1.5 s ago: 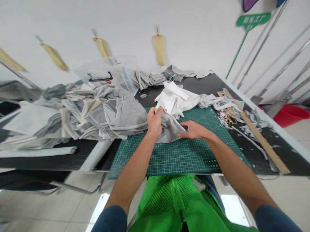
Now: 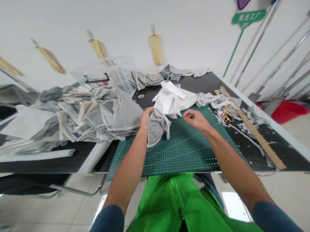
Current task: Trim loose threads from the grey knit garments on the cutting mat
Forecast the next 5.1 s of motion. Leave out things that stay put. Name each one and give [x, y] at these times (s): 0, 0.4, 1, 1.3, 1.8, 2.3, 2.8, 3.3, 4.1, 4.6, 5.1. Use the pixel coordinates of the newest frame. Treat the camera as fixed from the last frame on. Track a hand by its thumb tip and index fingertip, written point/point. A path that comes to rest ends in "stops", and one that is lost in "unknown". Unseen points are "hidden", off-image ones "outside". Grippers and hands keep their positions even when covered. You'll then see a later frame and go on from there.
grey knit garment: hidden [162, 127] [176, 137] stops
small black thread snips: [190, 117] [183, 122] [189, 116] [190, 116] [190, 116] [189, 118] [189, 117] [192, 114] [189, 117] [189, 114] [185, 121]
right hand: [182, 119]/[184, 120] [177, 127]/[179, 126] [178, 121]/[180, 119] [177, 119]/[180, 118] [178, 120]/[182, 121] [178, 122]/[181, 124] [178, 117]/[179, 120] [180, 113]/[182, 120] [177, 119]/[179, 118] [180, 118]/[181, 114] [176, 127]/[176, 125]

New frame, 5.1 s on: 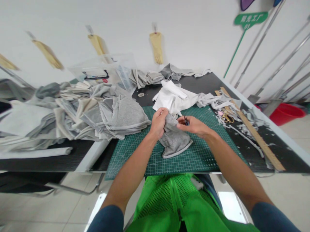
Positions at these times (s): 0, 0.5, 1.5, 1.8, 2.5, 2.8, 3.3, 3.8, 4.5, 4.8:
small black thread snips: [186, 121] [189, 120] [191, 116] [190, 117] [188, 117] [188, 117] [188, 119] [189, 117] [190, 117] [185, 117]
left hand: [169, 110]/[167, 114] [161, 114]/[162, 111] [172, 123]/[173, 118] [178, 123]/[176, 120] [179, 118]/[178, 118] [180, 119]/[177, 119] [181, 119]/[177, 119] [180, 120]/[179, 119] [180, 118]/[178, 118] [176, 115]/[176, 116]
right hand: [176, 127]/[177, 125] [180, 126]/[182, 125] [180, 120]/[181, 115] [179, 121]/[179, 115] [177, 118]/[178, 120] [178, 118]/[180, 120] [177, 119]/[178, 120] [178, 118]/[179, 118] [179, 117]/[180, 116] [179, 120]/[179, 117]

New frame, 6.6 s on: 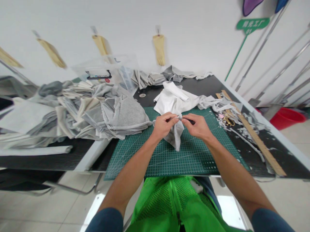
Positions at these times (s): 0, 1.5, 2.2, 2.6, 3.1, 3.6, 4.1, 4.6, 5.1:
grey knit garment: [175, 134] [176, 135] [176, 136] [176, 136] [174, 131] [171, 126] [180, 127] [183, 119] [173, 130]
small black thread snips: [187, 120] [188, 120] [188, 121] [188, 121] [191, 116] [185, 121] [197, 113] [195, 122] [192, 116]
left hand: [181, 119]/[178, 120] [180, 119]/[179, 120] [182, 122]/[181, 122] [181, 122]/[181, 122] [174, 113]/[173, 115] [167, 109]/[164, 111] [174, 122]/[173, 119] [181, 126]/[177, 125] [170, 116]/[170, 119]
right hand: [181, 121]/[179, 122] [182, 121]/[180, 122] [181, 123]/[179, 123] [181, 122]/[179, 124] [183, 116]/[187, 119] [180, 124]/[183, 127] [188, 111]/[188, 113] [191, 109]/[193, 114] [181, 121]/[184, 108]

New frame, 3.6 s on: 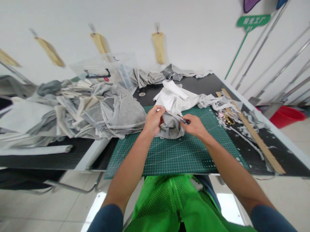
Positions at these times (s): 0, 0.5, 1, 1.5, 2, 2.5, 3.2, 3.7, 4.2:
grey knit garment: [171, 125] [179, 126] [183, 118] [173, 129] [179, 127] [179, 123] [148, 111] [125, 107] [124, 104]
small black thread snips: [185, 120] [197, 111] [195, 121] [192, 115] [202, 109] [201, 107] [162, 113] [150, 113] [149, 112]
left hand: [167, 108]/[164, 110] [173, 121]/[172, 118] [181, 125]/[177, 123] [170, 115]/[170, 118] [165, 110]/[171, 119] [168, 117]/[168, 119] [147, 108]/[147, 105] [142, 117]/[140, 111] [135, 113]/[135, 108]
right hand: [180, 123]/[183, 126] [188, 110]/[188, 111] [191, 108]/[193, 113] [181, 120]/[184, 107] [193, 108]/[194, 112] [193, 106]/[193, 112] [157, 109]/[156, 114] [145, 111]/[142, 113] [144, 108]/[142, 111]

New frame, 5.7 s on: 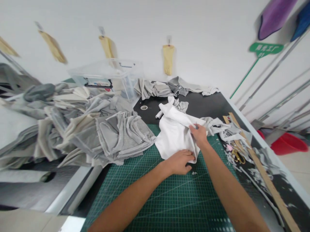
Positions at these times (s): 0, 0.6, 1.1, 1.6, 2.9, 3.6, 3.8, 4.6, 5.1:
small black thread snips: [196, 127] [208, 146] [175, 161] [180, 154] [188, 136] [193, 132] [193, 132] [199, 131] [193, 131]
large white fabric piece: [178, 133] [181, 140] [188, 140] [188, 137] [190, 158] [188, 157] [189, 157] [188, 154] [186, 158]
left hand: [191, 168]/[195, 165] [167, 144]/[164, 138] [172, 143]/[174, 146] [166, 151]/[170, 139] [180, 143]/[180, 124] [178, 136]/[180, 128] [180, 135]/[182, 129] [180, 140]/[180, 128] [181, 144]/[187, 145]
right hand: [189, 125]/[191, 125] [202, 147]/[198, 149] [170, 169]/[173, 160] [187, 156]/[180, 154] [180, 138]/[181, 134] [185, 135]/[184, 131] [182, 135]/[184, 136] [197, 136]/[196, 132] [196, 137]/[188, 126]

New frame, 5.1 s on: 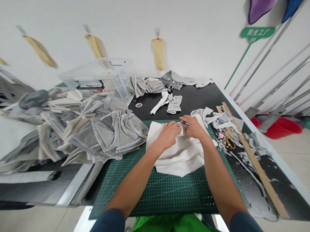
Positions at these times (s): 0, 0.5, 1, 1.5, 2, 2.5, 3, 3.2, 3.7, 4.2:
small black thread snips: [185, 123] [193, 120] [175, 123] [140, 120] [134, 128] [176, 131] [193, 118] [192, 121] [193, 127] [200, 128]
large white fabric piece: [178, 148] [179, 142] [174, 119] [103, 110] [103, 119] [108, 122] stops
small white fabric piece: hidden hidden [172, 137] [172, 137] [172, 137] [171, 139] [175, 128] [174, 125] [180, 123] [171, 119]
left hand: [173, 136]/[179, 137] [171, 125]/[173, 129] [166, 123]/[163, 112] [130, 124]/[131, 111] [129, 132]/[122, 123] [164, 139]/[165, 137] [168, 119]/[167, 121] [167, 114]/[166, 118] [180, 124]/[176, 117] [160, 111]/[161, 112]
right hand: [187, 129]/[180, 119] [187, 123]/[191, 126] [168, 125]/[170, 125] [134, 116]/[134, 114] [130, 132]/[128, 128] [174, 136]/[174, 135] [189, 119]/[190, 122] [186, 125]/[185, 122] [184, 117]/[183, 117] [195, 117]/[193, 117]

